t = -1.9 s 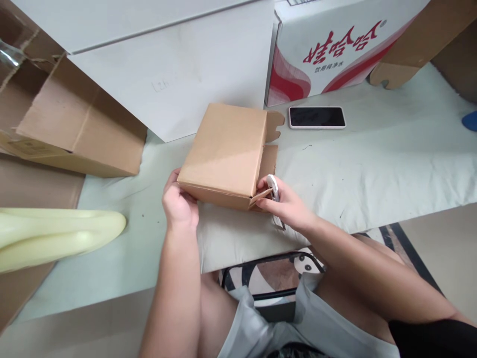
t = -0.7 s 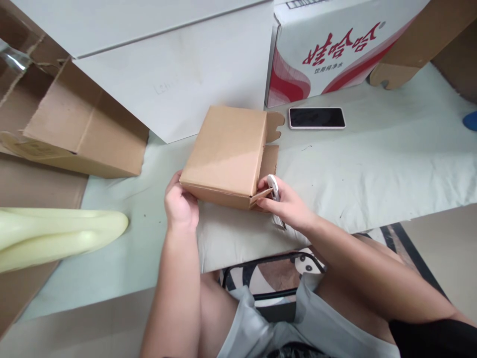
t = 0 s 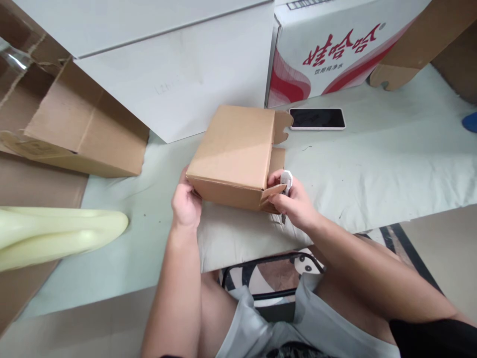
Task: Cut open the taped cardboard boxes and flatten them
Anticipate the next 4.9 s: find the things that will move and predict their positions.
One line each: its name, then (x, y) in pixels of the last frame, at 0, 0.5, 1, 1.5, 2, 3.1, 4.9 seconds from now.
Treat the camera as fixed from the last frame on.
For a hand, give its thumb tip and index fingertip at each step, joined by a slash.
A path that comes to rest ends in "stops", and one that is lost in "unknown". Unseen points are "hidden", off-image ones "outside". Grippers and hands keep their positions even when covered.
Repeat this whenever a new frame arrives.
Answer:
small brown cardboard box with tabbed flaps: (235, 156) (235, 161) (236, 159) (238, 159) (240, 160) (245, 157) (246, 145)
left hand: (189, 181)/(197, 175) (190, 186)/(196, 163) (188, 183)/(196, 167) (191, 183)/(198, 167) (195, 192)/(198, 171) (195, 184)/(190, 173) (208, 185)/(211, 169)
right hand: (269, 198)/(272, 189) (273, 202)/(274, 192) (271, 194)/(271, 189) (268, 181)/(269, 175) (269, 185)/(277, 188) (272, 180)/(276, 180) (270, 177)/(273, 178)

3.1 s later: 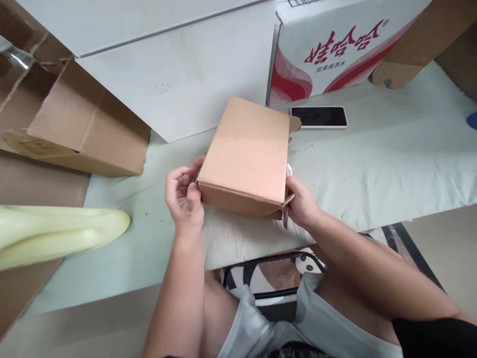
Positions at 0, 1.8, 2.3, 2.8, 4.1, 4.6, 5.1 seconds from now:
small brown cardboard box with tabbed flaps: (246, 155) (247, 143) (250, 118) (309, 137) (293, 160) (281, 166) (282, 167)
white utility knife: (287, 194) (286, 183) (381, 172) hidden hidden (352, 201) (360, 195)
left hand: (196, 182)/(191, 172) (209, 184)/(212, 168) (253, 213)/(216, 166) (287, 222)/(281, 204) (269, 217)/(275, 209) (265, 224)/(270, 215) (263, 224)/(270, 212)
right hand: (273, 178)/(277, 179) (271, 175)/(274, 177) (444, 113)/(399, 147) unknown

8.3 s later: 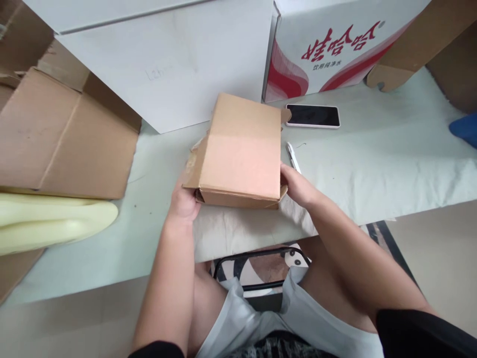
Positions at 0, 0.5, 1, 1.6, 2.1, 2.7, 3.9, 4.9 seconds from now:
small brown cardboard box with tabbed flaps: (240, 152) (249, 154) (234, 145) (206, 130) (217, 142) (217, 142) (220, 152) (77, 96)
white utility knife: (293, 158) (293, 158) (302, 153) (315, 145) (354, 214) (326, 215) (275, 221) (282, 161)
left hand: (196, 163)/(204, 153) (217, 188)/(212, 156) (190, 171)/(191, 181) (210, 188)/(199, 196) (237, 190)/(228, 197) (241, 190)/(232, 198) (242, 190)/(244, 206) (91, 182)/(85, 175)
right hand: (271, 163)/(252, 169) (275, 158)/(263, 174) (284, 152)/(273, 164) (304, 148)/(309, 146) (306, 184)/(305, 166) (292, 176)/(286, 169) (271, 194)/(273, 217) (283, 172)/(281, 160)

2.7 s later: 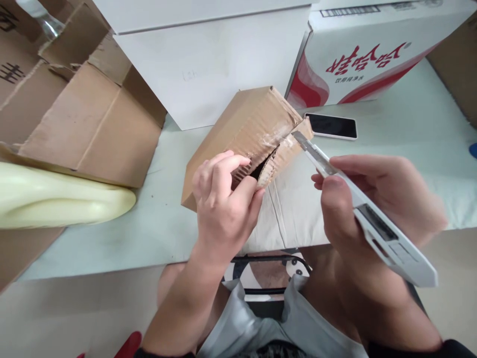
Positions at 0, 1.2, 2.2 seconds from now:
small brown cardboard box with tabbed flaps: (242, 141) (243, 150) (159, 87)
white utility knife: (367, 211) (306, 217) (298, 166)
left hand: (266, 187)/(256, 194) (265, 188)/(266, 203) (146, 163)/(138, 157)
right hand: (327, 175)/(321, 169) (298, 192)/(302, 213) (298, 176)/(296, 165)

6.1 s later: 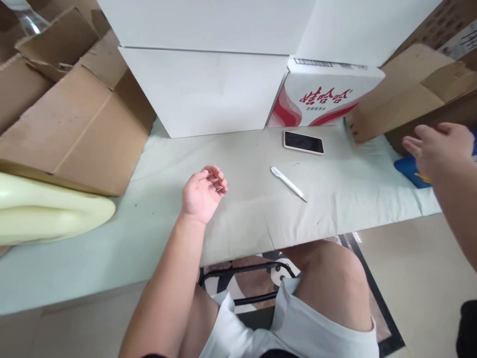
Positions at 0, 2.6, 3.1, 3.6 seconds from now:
taped brown cardboard box: (78, 129) (203, 203) (214, 156) (225, 166)
left hand: (208, 172)/(214, 173) (161, 171)/(170, 158) (184, 173)/(190, 178) (196, 172)/(199, 173)
right hand: (388, 128)/(403, 129) (267, 193)/(248, 183) (251, 206)/(245, 170) (256, 197)/(245, 171)

